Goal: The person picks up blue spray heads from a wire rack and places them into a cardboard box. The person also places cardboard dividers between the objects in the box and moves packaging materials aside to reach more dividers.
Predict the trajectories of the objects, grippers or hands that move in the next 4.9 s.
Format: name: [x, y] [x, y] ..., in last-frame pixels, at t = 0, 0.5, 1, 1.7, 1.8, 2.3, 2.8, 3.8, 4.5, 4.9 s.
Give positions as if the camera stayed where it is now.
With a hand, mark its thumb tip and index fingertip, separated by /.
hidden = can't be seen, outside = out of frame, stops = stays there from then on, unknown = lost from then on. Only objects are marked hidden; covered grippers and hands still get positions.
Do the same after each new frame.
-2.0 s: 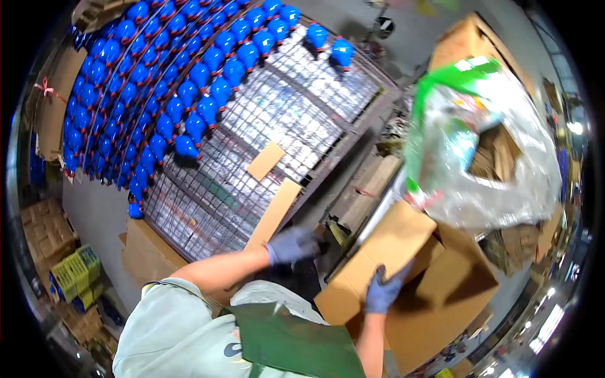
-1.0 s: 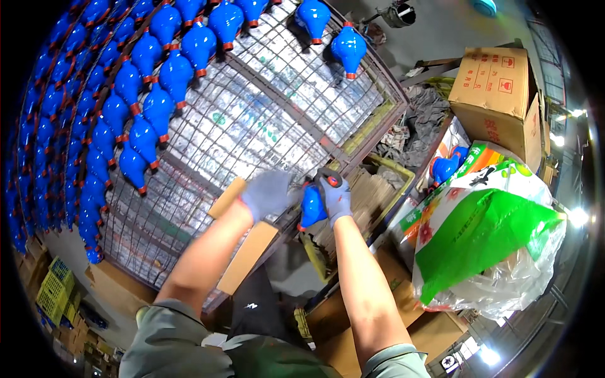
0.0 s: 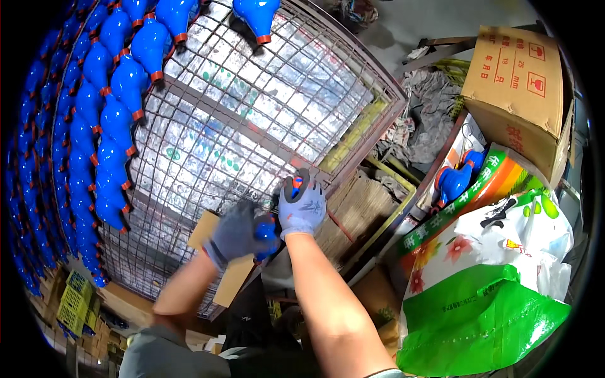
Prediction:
blue spray head: [256, 13] [250, 144] [228, 231] stops
blue spray head: [171, 18] [171, 18] [171, 18] [171, 18] [181, 44] [254, 188] [251, 195] stops
blue spray head: [170, 17] [170, 17] [170, 17] [170, 17] [170, 17] [170, 17] outside [278, 151] stops
blue spray head: hidden hidden hidden hidden hidden hidden hidden outside [207, 149] [211, 177]
left hand: [268, 239]/[262, 207] [250, 164]/[253, 118] [161, 46]/[139, 14] [180, 102]/[159, 71] [181, 16]/outside [255, 216]/[276, 186] outside [285, 122]/[279, 99] [205, 176]/[215, 138] [131, 0]/outside

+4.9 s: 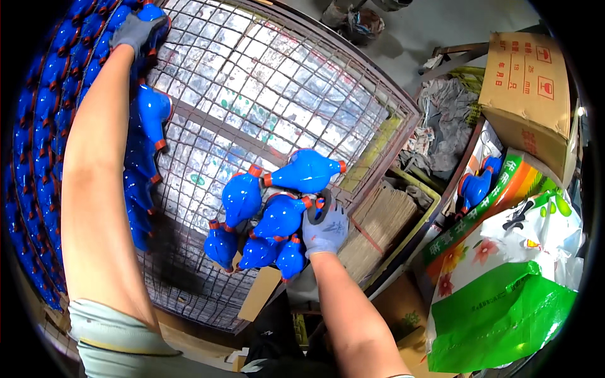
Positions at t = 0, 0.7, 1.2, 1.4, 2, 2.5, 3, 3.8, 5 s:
blue spray head: [319, 211] [328, 227] [329, 235] stops
blue spray head: [291, 258] [291, 258] [291, 258] [291, 258] [291, 258] [306, 268] outside hidden [377, 353]
blue spray head: [259, 252] [259, 252] [259, 252] [259, 252] [259, 252] [259, 252] [259, 252] [255, 222] [381, 315]
blue spray head: [151, 21] [231, 352] outside outside hidden hidden hidden hidden [364, 353]
left hand: [157, 21]/[132, 12] [205, 328]/[251, 318] outside outside [312, 335]/[311, 321] [293, 278]/[296, 278] outside [268, 247]/[236, 216] [333, 369]/[343, 362]
right hand: [312, 204]/[325, 190] [327, 214]/[350, 195] outside outside [349, 331]/[353, 319] [375, 360]/[403, 354] outside [385, 351]/[393, 340] [378, 330]/[384, 318]

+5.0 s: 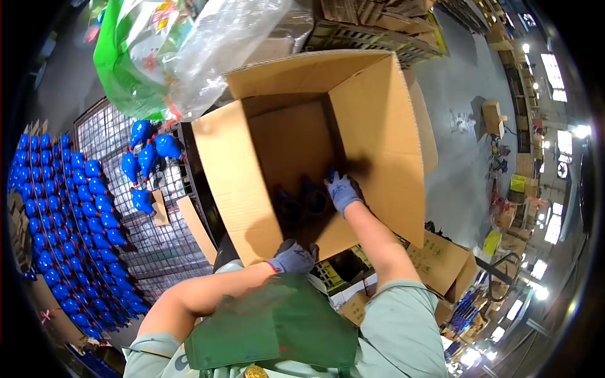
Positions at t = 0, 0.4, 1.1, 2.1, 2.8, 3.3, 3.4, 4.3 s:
blue spray head: [333, 180] [306, 190] [306, 190] [306, 190] [306, 190] [306, 190] [306, 190] hidden
large cardboard divider sheet: [423, 128] [423, 128] [409, 120] [449, 167] [341, 165] [319, 170] [317, 169] [329, 162]
large cardboard divider sheet: hidden hidden hidden [322, 97] [117, 178] [150, 162] [161, 154] [262, 186]
left hand: [304, 261]/[310, 247] [285, 261]/[292, 247] [302, 269]/[291, 247] [304, 262]/[330, 234] [126, 253]/[120, 232] [154, 248]/[151, 228] [161, 244]/[158, 223] [271, 239]/[247, 200]
right hand: [336, 192]/[329, 178] [384, 197]/[383, 176] [393, 155]/[392, 139] [430, 244]/[433, 233] [352, 202]/[360, 196] [336, 206]/[342, 193] [341, 209]/[347, 195] [340, 206]/[346, 204]

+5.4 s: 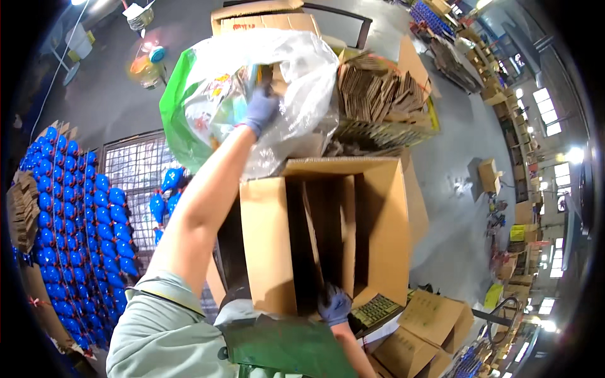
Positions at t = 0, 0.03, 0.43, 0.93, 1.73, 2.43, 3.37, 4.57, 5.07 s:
large cardboard divider sheet: [313, 236] [306, 234] [311, 239] [311, 238] [302, 215] stops
green and clear plastic bag: [251, 102] [238, 98] [265, 106] [266, 113] stops
stack of small cardboard dividers: hidden hidden [289, 100] [287, 88] [322, 292] [316, 302] [313, 296] [339, 289] [315, 298]
left hand: [269, 101]/[270, 94] [286, 107]/[287, 103] [277, 112]/[272, 101] [273, 96]/[272, 82] [311, 304]/[301, 279] [303, 277]/[302, 268] [320, 276]/[306, 275] [359, 246]/[357, 234] [311, 245]/[312, 242]
right hand: [318, 294]/[325, 283] [318, 294]/[324, 283] [322, 294]/[326, 285] [318, 297]/[323, 288] [328, 291]/[321, 273] [342, 292]/[330, 275] [334, 289]/[326, 282] [369, 280]/[355, 262] [332, 282]/[318, 273]

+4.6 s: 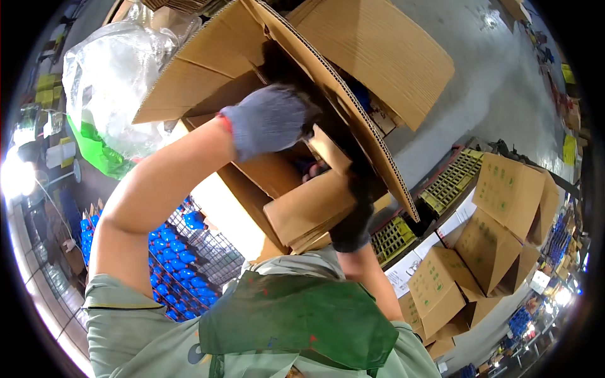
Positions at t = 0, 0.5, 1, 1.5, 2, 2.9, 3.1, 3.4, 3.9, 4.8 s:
blue spray head: [191, 223] [191, 223] [191, 223] [191, 223] [186, 221] [226, 144] [219, 167] [239, 193] [237, 192] hidden
stack of small cardboard dividers: [308, 212] [283, 232] [293, 222] [239, 245] stops
left hand: [310, 137]/[304, 120] [315, 146]/[317, 142] [306, 138]/[300, 103] [234, 247]/[232, 243] [203, 217]/[204, 220] [305, 224]/[304, 215] [314, 188]/[312, 181] [307, 217]/[307, 206] [306, 221]/[306, 210] [197, 198]/[202, 195]
right hand: [358, 181]/[330, 159] [305, 201]/[288, 193] [310, 198]/[287, 180] [218, 215]/[204, 200] [223, 207]/[210, 197] [266, 112]/[255, 104] [266, 119]/[233, 131] [283, 155]/[248, 164] [295, 153]/[249, 165] [235, 153]/[232, 122]

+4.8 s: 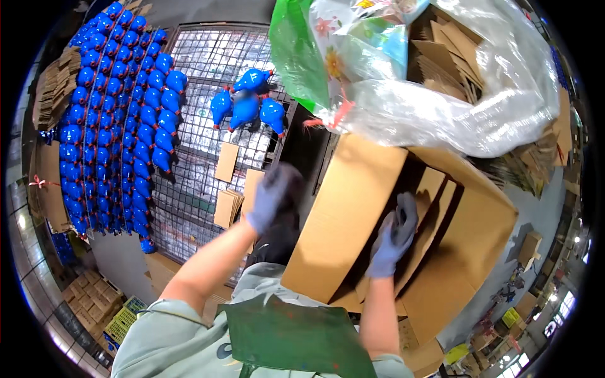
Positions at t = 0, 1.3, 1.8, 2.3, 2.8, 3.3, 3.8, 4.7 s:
blue spray head: [272, 114] [393, 201] hidden hidden hidden hidden hidden hidden
blue spray head: [244, 111] [244, 111] [244, 111] [267, 126] [443, 296] [427, 224] hidden hidden
left hand: [292, 177]/[297, 179] [363, 269]/[367, 262] [270, 158]/[269, 144] [258, 132]/[272, 139] [387, 319]/[408, 310] [385, 272]/[392, 263] [369, 283]/[387, 276] [243, 215]/[222, 194]
right hand: [388, 215]/[412, 197] [402, 232]/[430, 210] [383, 232]/[395, 215] [340, 226]/[345, 207] [475, 307]/[473, 266] [418, 233]/[434, 217] [385, 210]/[392, 201] [330, 254]/[330, 244]

